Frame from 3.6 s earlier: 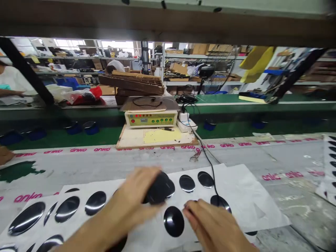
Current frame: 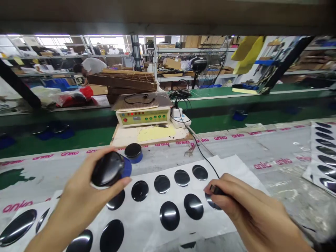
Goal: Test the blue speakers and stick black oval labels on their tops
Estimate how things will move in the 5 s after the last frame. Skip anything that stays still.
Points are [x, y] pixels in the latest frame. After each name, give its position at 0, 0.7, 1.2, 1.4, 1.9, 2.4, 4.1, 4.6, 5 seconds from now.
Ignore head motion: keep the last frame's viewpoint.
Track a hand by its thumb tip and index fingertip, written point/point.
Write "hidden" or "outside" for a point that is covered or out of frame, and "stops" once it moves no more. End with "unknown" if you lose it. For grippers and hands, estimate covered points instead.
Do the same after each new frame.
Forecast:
blue speaker with black top: [240, 115] [240, 115] [240, 115] [240, 115] [240, 115] [226, 103] [166, 227] [163, 218] [161, 159]
black test cable: [203, 155] [208, 147] [205, 144] [205, 145] [211, 150] [213, 141] hidden hidden [207, 157]
right hand: [218, 205]/[207, 192] [260, 168]/[239, 180] [245, 194]/[222, 201] [243, 197]/[220, 201] [271, 97]/[265, 103] [223, 100]/[227, 99] unknown

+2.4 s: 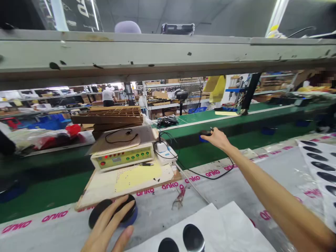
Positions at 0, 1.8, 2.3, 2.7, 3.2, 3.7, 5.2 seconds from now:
blue speaker with black top: [205, 136] hidden outside [129, 234] [149, 191] [146, 195] [146, 195]
black test cable: [205, 176] hidden hidden [197, 210] [213, 211] [228, 211] [215, 211]

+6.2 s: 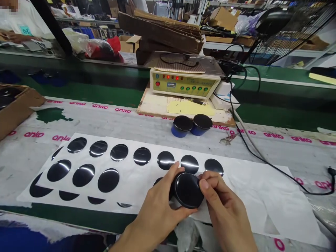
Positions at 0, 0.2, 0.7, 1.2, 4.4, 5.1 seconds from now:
blue speaker with black top: [185, 191] [186, 191] [185, 191] [186, 191] [113, 80] [113, 80]
blue speaker with black top: [182, 126] [182, 126] [182, 126] [182, 126] [186, 177] [181, 178]
black oval label: [189, 190] [188, 189] [188, 189] [189, 189] [112, 76] [112, 76]
left hand: [192, 208]/[178, 162] [192, 206]/[179, 163] [193, 204]/[181, 164] [193, 204]/[180, 163] [169, 187]/[184, 167] [167, 188]/[186, 168]
right hand: [202, 181]/[199, 188] [200, 181]/[200, 194] [200, 182]/[203, 195] [198, 182]/[208, 198] unknown

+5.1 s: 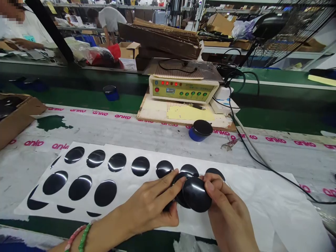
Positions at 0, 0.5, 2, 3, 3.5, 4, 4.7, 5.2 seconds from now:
blue speaker with black top: [181, 190] [183, 193] [189, 196] [123, 88] stops
blue speaker with black top: [201, 130] [201, 130] [201, 130] [205, 143] [184, 174] [193, 180] [194, 184] [194, 186]
black oval label: [197, 195] [186, 193] [193, 193] [122, 85] stops
black oval label: [215, 174] [215, 174] [215, 174] [215, 179] hidden hidden [207, 182] [207, 183]
left hand: [167, 199]/[187, 178] [186, 216]/[180, 159] [185, 210]/[202, 190] [212, 156]/[216, 133] [189, 186]/[191, 162] [187, 193]/[201, 174] [182, 195]/[194, 162] [179, 197]/[195, 169]
right hand: [207, 182]/[207, 193] [202, 185]/[203, 196] [217, 179]/[230, 190] [225, 190]/[206, 177] [229, 191]/[225, 197] unknown

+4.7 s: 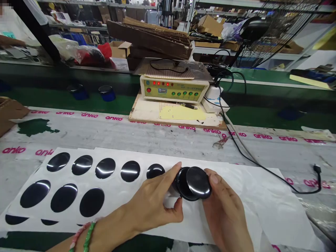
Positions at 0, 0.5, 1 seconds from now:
black oval label: [198, 182] [198, 182] [188, 186]
left hand: [174, 196]/[184, 163] [172, 198]/[186, 170] [185, 205]/[179, 158]
right hand: [212, 173]/[205, 176] [209, 176]/[203, 182] [201, 181]/[200, 190]

